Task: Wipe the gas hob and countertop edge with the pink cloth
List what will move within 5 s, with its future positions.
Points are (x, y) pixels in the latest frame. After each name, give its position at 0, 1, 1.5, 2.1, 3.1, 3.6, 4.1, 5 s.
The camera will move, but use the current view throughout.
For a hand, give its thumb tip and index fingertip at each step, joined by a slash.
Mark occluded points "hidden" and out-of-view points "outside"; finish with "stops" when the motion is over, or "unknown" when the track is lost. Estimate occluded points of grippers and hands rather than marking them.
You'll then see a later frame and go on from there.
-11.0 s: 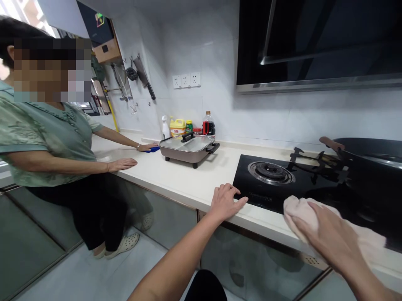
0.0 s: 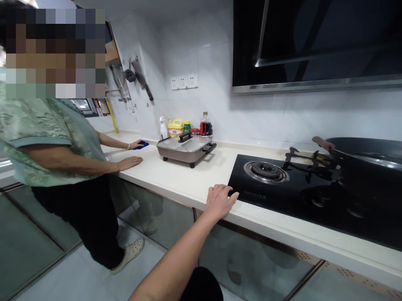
pink cloth: hidden hidden hidden (273, 190) (247, 203) (284, 213) (292, 225) (243, 204)
left hand: (237, 194)/(233, 191) (238, 194)/(234, 192) (239, 194)/(234, 192) (237, 193)/(234, 192) (229, 185)/(231, 187) (235, 189)/(236, 193) (235, 190)/(236, 194) (232, 187)/(234, 191)

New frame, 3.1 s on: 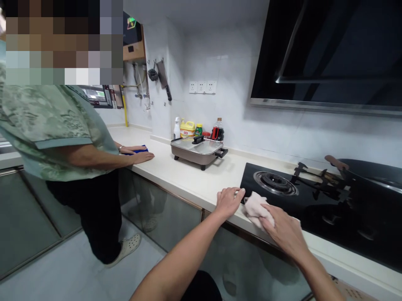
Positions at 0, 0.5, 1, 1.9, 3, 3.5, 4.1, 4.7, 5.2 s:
pink cloth: (259, 210) (295, 225) (302, 237) (254, 211) (329, 243) (254, 212) (273, 228) (311, 248) (246, 219)
left hand: (243, 190)/(243, 192) (249, 194)/(247, 199) (249, 195)/(247, 200) (246, 193)/(246, 197) (252, 195)/(248, 198) (251, 199)/(247, 187) (275, 243)/(273, 213) (331, 265)/(341, 254) (248, 236)/(252, 211)
right hand: (265, 217)/(260, 206) (294, 236)/(300, 219) (319, 260)/(302, 226) (241, 225)/(243, 214) (323, 267)/(329, 255) (252, 230)/(257, 215) (336, 233)/(334, 227) (341, 233)/(335, 233) (332, 237)/(333, 234)

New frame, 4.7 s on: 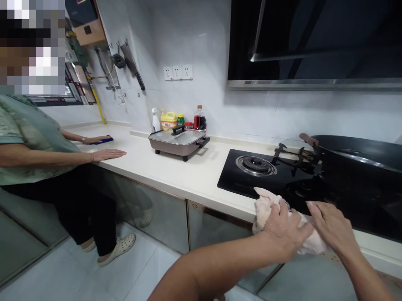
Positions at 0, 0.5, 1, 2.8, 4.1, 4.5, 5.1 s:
pink cloth: (283, 222) (226, 205) (219, 205) (203, 176) (218, 184) (221, 166) (194, 175)
left hand: (298, 234)/(306, 223) (227, 220)/(231, 196) (225, 217)/(223, 192) (211, 169)/(207, 165) (231, 180)/(226, 173) (230, 163)/(226, 160) (201, 172)/(200, 167)
right hand: (308, 205)/(305, 205) (301, 209)/(304, 206) (298, 209)/(303, 206) (301, 209)/(305, 207) (302, 215)/(305, 208) (301, 210)/(305, 208) (300, 211)/(303, 206)

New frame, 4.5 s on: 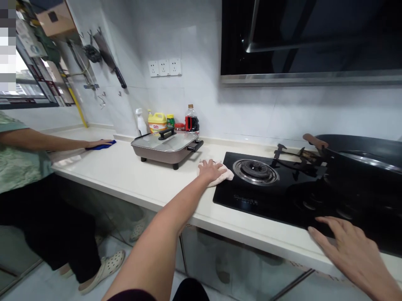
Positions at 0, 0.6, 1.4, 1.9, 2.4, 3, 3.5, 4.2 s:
pink cloth: (217, 173) (187, 187) (175, 202) (177, 205) (208, 220) (175, 207) (251, 231) (236, 195)
left hand: (227, 170)/(222, 166) (194, 183)/(193, 177) (185, 196)/(185, 187) (183, 199)/(182, 193) (213, 239)/(215, 221) (182, 218)/(181, 200) (264, 253)/(266, 229) (250, 188)/(241, 179)

